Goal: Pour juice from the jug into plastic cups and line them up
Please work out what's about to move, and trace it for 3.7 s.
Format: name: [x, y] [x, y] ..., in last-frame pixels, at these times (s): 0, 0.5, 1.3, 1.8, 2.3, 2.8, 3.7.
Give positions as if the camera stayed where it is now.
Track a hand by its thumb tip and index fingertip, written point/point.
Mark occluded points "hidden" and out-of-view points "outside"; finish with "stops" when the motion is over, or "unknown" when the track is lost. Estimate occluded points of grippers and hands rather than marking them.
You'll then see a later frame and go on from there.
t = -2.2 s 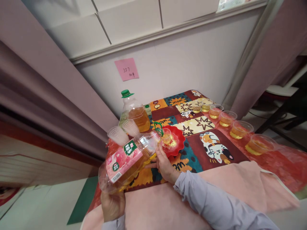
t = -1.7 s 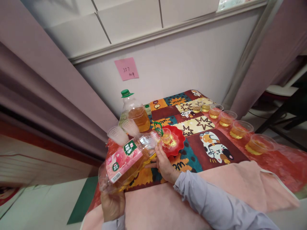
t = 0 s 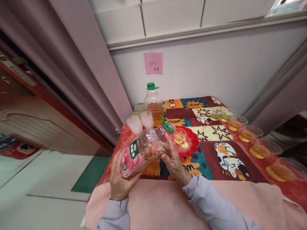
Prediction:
clear plastic cup: [180, 136] [180, 136] [178, 135] [190, 124] [224, 118] stops
right hand: [163, 155]/[165, 133] [173, 144]/[176, 129] [174, 137]/[180, 129] [187, 125]/[193, 120] [220, 116]/[229, 113] [217, 119]/[225, 116] [216, 112]/[225, 111]

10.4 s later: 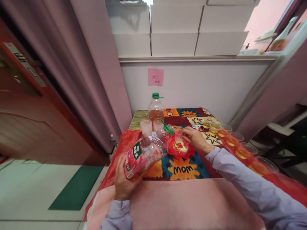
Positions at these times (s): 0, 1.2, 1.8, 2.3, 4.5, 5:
left hand: [141, 169]/[125, 156] [142, 168]/[125, 154] [144, 171]/[127, 157] [119, 162]/[123, 158] unknown
right hand: [181, 135]/[181, 136] [176, 142]/[180, 129] [165, 156]/[165, 137] [167, 156]/[165, 138] [171, 150]/[162, 144] [174, 147]/[161, 145]

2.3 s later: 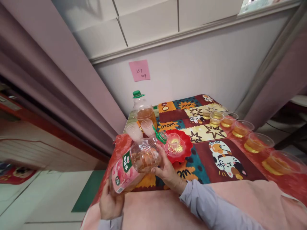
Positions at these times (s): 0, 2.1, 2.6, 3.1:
right hand: [150, 170]/[154, 143] [157, 160]/[151, 150] [162, 155]/[151, 151] [163, 154]/[151, 150]

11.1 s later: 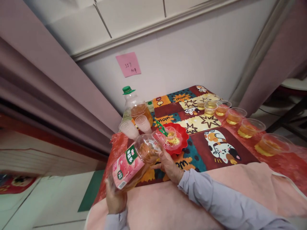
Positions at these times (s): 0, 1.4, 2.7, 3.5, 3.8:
clear juice jug with pink label: [137, 160] [132, 163] [126, 163] [129, 166] [128, 166]
clear plastic cup: [171, 135] [167, 135] [219, 114] [214, 117] [214, 117]
left hand: [109, 172]/[118, 162] [133, 178]/[111, 157] [127, 176]/[107, 157] [130, 181]/[106, 163] [130, 182]/[105, 164]
right hand: [159, 150]/[151, 143] [168, 138]/[167, 126] [216, 116]/[223, 106] [144, 128]/[140, 125] [143, 126]/[142, 128]

